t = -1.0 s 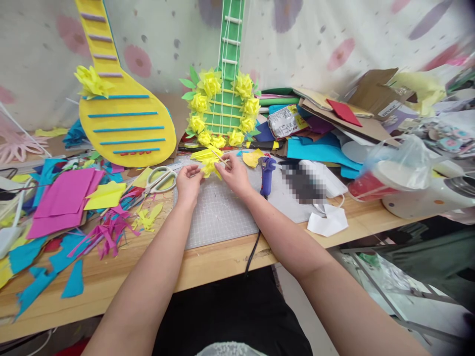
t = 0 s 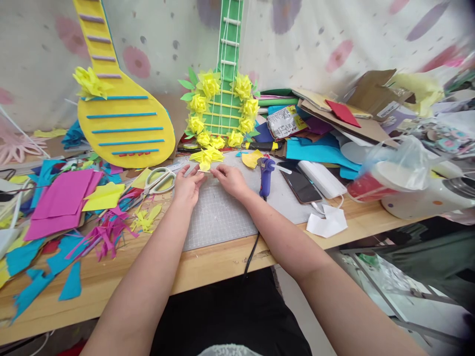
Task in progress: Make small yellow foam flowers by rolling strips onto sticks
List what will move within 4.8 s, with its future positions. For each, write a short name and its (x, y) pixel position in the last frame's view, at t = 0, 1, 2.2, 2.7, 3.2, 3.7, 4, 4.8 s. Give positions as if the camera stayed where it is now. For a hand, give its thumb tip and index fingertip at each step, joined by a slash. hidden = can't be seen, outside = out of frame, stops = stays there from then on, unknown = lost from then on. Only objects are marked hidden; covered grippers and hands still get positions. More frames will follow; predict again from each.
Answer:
left hand: (203, 176)/(189, 166) (201, 171)/(184, 169) (196, 168)/(186, 171) (197, 164)/(186, 173) (196, 162)/(183, 177) (193, 161)/(186, 171) (205, 171)/(203, 168) (204, 174)/(204, 174)
right hand: (211, 170)/(214, 179) (207, 168)/(210, 184) (207, 172)/(211, 179) (203, 176)/(210, 180) (202, 175)/(206, 169) (208, 170)/(207, 171) (211, 171)/(210, 171) (214, 173)/(212, 172)

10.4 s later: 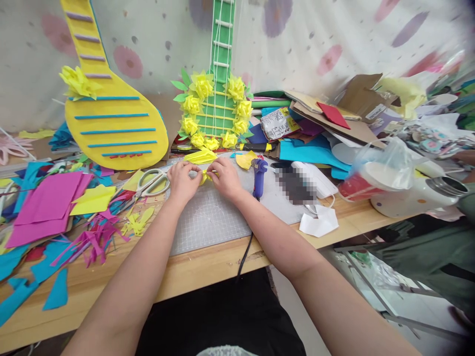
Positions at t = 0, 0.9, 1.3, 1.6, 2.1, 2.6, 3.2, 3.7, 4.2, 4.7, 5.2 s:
small yellow foam flower: (204, 176) (204, 172) (203, 173) (203, 172) (201, 173) (195, 171) (187, 174) (193, 174) stops
left hand: (200, 172)/(200, 172) (200, 173)/(203, 171) (198, 172)/(200, 171) (198, 172)/(200, 172) (195, 174)/(199, 172) (187, 172)/(190, 165) (189, 181)/(179, 174) (194, 181)/(183, 177) (192, 178)/(185, 178) (196, 181)/(181, 177) (190, 181)/(180, 176)
right hand: (209, 171)/(207, 173) (209, 172)/(206, 171) (209, 174)/(209, 173) (209, 174)/(209, 173) (211, 175)/(210, 174) (219, 170)/(214, 168) (196, 175)/(201, 179) (201, 180)/(202, 182) stops

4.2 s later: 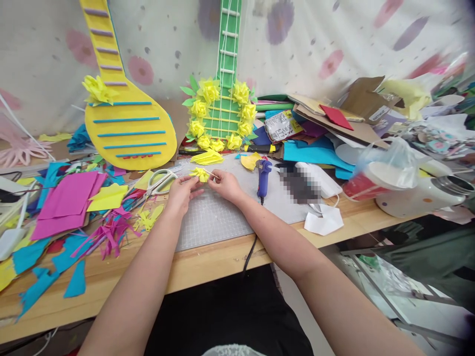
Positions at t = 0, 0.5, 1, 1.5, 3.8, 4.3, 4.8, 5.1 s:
thin white stick: (212, 175) (211, 176) (211, 176) (209, 180) (223, 157) (208, 174) (209, 174) (205, 177)
left hand: (199, 177)/(192, 177) (203, 180)/(189, 176) (198, 180)/(188, 175) (202, 179)/(185, 176) (198, 175)/(192, 169) stops
right hand: (209, 181)/(210, 183) (206, 182)/(209, 184) (207, 182)/(209, 184) (205, 184)/(204, 185) (227, 159)/(224, 164) (204, 174)/(208, 178) (202, 174)/(209, 182) (202, 178)/(206, 179)

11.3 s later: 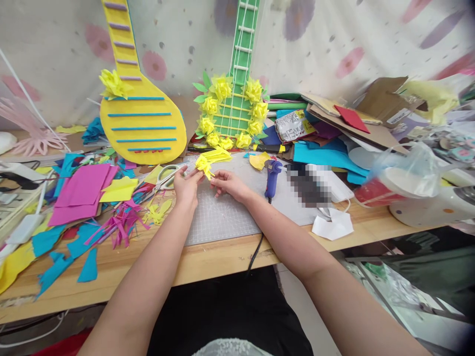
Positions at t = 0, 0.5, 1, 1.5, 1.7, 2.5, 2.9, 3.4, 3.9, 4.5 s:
small yellow foam flower: (204, 165) (207, 168) (206, 165) (203, 165) (193, 161) (216, 169) (222, 161) (219, 163) (216, 169) (216, 170)
thin white stick: (212, 176) (212, 180) (212, 177) (212, 180) (209, 180) (226, 156) (231, 154) (227, 155) stops
left hand: (203, 171)/(187, 166) (204, 171)/(192, 168) (202, 170)/(190, 167) (199, 169)/(187, 167) (191, 167)/(179, 166) (210, 171)/(203, 166) (211, 171)/(209, 173) (210, 170)/(204, 169) (208, 172)/(199, 166) (212, 174)/(201, 165)
right hand: (208, 180)/(212, 180) (205, 183)/(213, 184) (208, 183)/(216, 186) (209, 187)/(217, 187) (213, 189)/(219, 189) (224, 164)/(224, 170) (229, 159)/(229, 165) (226, 161)/(226, 167) (222, 166)/(222, 172) (222, 165)/(221, 170)

